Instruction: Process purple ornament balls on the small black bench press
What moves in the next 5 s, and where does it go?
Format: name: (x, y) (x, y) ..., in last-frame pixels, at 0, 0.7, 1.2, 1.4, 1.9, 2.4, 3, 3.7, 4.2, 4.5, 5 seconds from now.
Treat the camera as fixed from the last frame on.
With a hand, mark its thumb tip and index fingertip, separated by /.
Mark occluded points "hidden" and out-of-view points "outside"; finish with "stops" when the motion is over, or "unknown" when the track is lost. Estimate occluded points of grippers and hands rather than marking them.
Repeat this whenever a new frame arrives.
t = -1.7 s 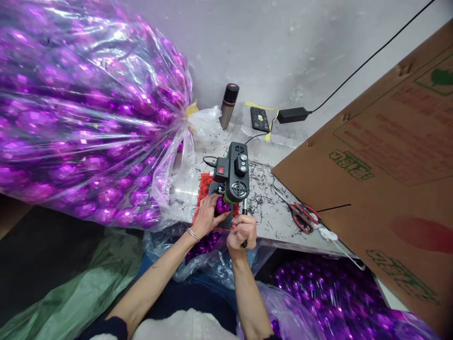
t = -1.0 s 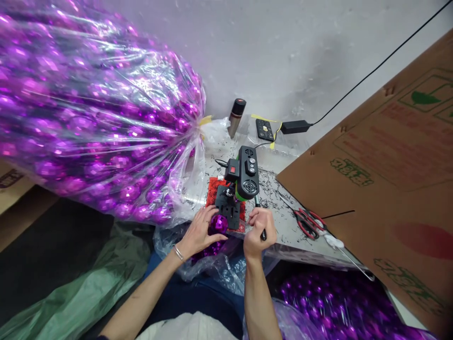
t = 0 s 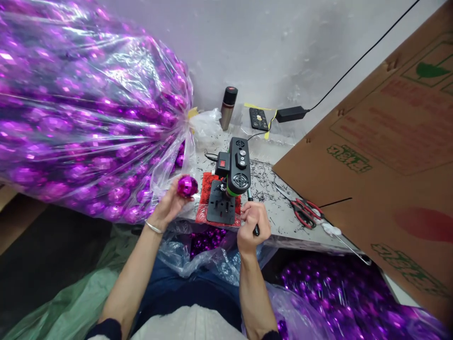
purple ornament ball: (187, 186) (221, 201) (222, 202) (223, 201) (224, 202) (224, 203) (225, 203) (221, 207) hidden hidden hidden
purple ornament ball: hidden hidden hidden hidden hidden hidden hidden hidden hidden (182, 155) (186, 177)
left hand: (183, 180)/(189, 177) (225, 208)/(219, 191) (224, 209)/(219, 192) (225, 210)/(222, 192) (227, 211)/(223, 193) (227, 212)/(224, 195) (227, 211)/(224, 194) (225, 220)/(221, 201) (186, 160)/(185, 147) (186, 169)/(186, 152) (192, 177)/(186, 167)
right hand: (252, 210)/(240, 221) (255, 204)/(243, 216) (254, 207)/(242, 218) (254, 207)/(242, 219) (253, 209)/(242, 220) (247, 220)/(235, 225) (246, 222)/(235, 226) (255, 204)/(243, 216) (248, 213)/(237, 223) (248, 213)/(237, 223) (252, 208)/(241, 220)

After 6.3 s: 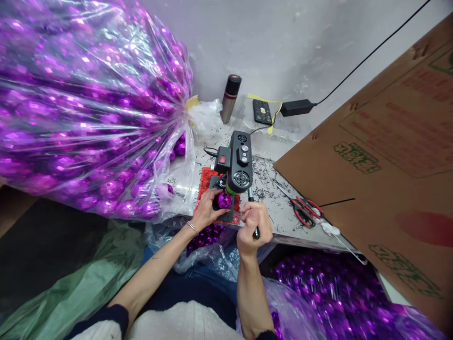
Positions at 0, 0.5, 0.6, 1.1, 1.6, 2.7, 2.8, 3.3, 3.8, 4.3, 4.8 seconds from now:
purple ornament ball: (224, 200) (223, 201) (224, 201) (224, 200) (214, 221) hidden hidden hidden hidden hidden hidden
purple ornament ball: hidden hidden hidden hidden hidden (197, 181) (205, 189) (220, 200) (222, 198) stops
black press lever handle: (254, 219) (246, 223) (247, 223) (242, 222) (254, 219) (258, 215) (260, 213) (257, 215) (255, 218) (247, 224) (246, 223)
left hand: (228, 208)/(222, 191) (227, 209)/(221, 192) (228, 208)/(221, 192) (227, 208)/(221, 191) (219, 227)/(215, 205) (197, 178)/(200, 178) (209, 188)/(206, 183) (224, 210)/(221, 191) (226, 205)/(221, 187) (226, 207)/(222, 191) (226, 207)/(223, 190)
right hand: (251, 212)/(240, 222) (248, 220)/(234, 224) (247, 220)/(233, 224) (243, 221)/(231, 224) (252, 211)/(239, 222) (258, 203)/(244, 219) (260, 200)/(246, 216) (255, 205)/(243, 217) (252, 209)/(241, 218) (247, 221)/(234, 225) (247, 223)/(234, 225)

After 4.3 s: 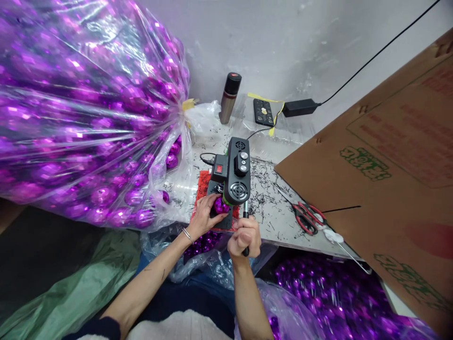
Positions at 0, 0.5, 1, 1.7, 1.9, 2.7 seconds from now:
purple ornament ball: (222, 206) (222, 205) (217, 214) hidden hidden hidden
purple ornament ball: hidden hidden hidden (172, 157) (175, 172) (219, 246)
black press lever handle: (246, 235) (245, 235) (258, 233) (248, 235) (250, 235) (257, 227)
left hand: (225, 213)/(220, 196) (225, 213)/(221, 195) (220, 226)/(217, 206) (181, 163)/(171, 149) (185, 175)/(176, 160) (217, 257)/(219, 231)
right hand: (246, 234)/(232, 237) (245, 236)/(232, 236) (255, 221)/(241, 233) (246, 227)/(235, 238) (247, 227)/(235, 236) (216, 243)/(220, 226)

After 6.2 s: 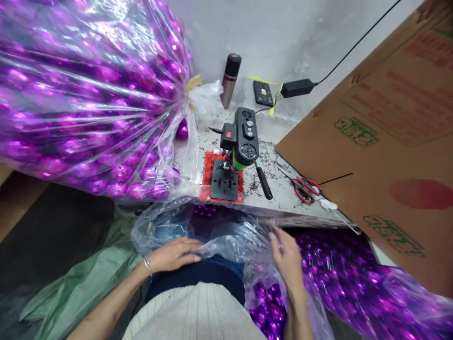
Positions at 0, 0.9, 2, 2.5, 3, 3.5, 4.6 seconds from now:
purple ornament ball: hidden hidden hidden hidden (188, 163) (214, 175) (227, 182)
large tied clear bag of purple balls: (92, 98) (92, 98) hidden (99, 78) stops
left hand: (197, 253)/(201, 250) (173, 185)/(181, 183) unknown

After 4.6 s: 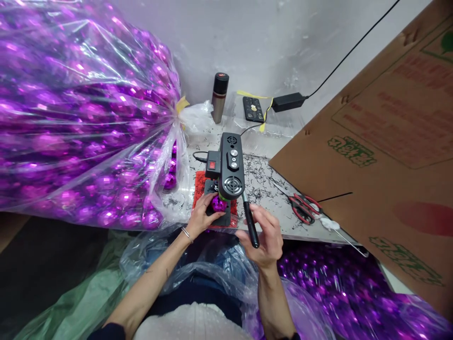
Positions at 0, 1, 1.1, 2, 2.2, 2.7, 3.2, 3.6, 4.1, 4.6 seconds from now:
purple ornament ball: hidden hidden hidden hidden (174, 179) (205, 198) (217, 201) stops
black press lever handle: (251, 225) (241, 229) (240, 229) (245, 227) (247, 227) (248, 225) (248, 226) (247, 227) (247, 227) (242, 229)
left hand: (223, 212)/(218, 194) (224, 212)/(219, 193) (224, 212)/(219, 193) (170, 184)/(173, 170) (179, 183)/(172, 168) (207, 198)/(203, 188) (220, 208)/(213, 192) (220, 209)/(214, 193) stops
right hand: (237, 231)/(251, 212) (239, 231)/(230, 230) (237, 230)/(230, 230) (243, 218)/(233, 231) (243, 216)/(234, 230) (243, 215)/(234, 228) (243, 218)/(234, 230) (242, 219)/(233, 229) (242, 219)/(233, 228) (240, 225)/(230, 231)

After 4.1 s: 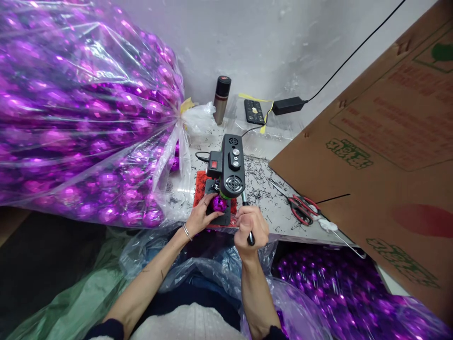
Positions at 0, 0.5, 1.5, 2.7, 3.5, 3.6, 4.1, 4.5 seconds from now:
purple ornament ball: hidden hidden hidden (191, 185) (216, 203) stops
left hand: (222, 212)/(219, 194) (222, 211)/(217, 194) (221, 213)/(216, 196) (187, 179)/(190, 173) (221, 209)/(213, 193) (222, 209)/(215, 193) stops
right hand: (244, 216)/(234, 225) (241, 222)/(232, 229) (246, 219)/(234, 228) (247, 212)/(237, 226) (246, 214)/(236, 226) (245, 214)/(235, 226) (242, 225)/(231, 229) (241, 226)/(231, 229)

